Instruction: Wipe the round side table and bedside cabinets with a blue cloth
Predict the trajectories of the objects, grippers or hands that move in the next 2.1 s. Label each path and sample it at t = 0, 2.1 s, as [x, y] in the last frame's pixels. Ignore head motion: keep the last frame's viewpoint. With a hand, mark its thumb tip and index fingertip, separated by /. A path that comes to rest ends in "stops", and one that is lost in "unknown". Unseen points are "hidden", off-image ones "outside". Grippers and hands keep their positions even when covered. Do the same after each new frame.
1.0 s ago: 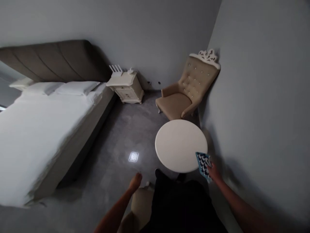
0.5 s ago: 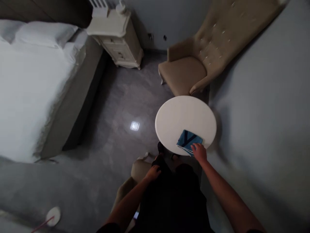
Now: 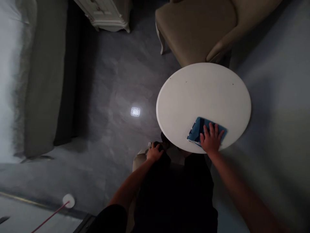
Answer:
blue patterned cloth: [206, 133] [227, 143]
right hand: [201, 134]/[203, 126] [220, 140]/[229, 133]

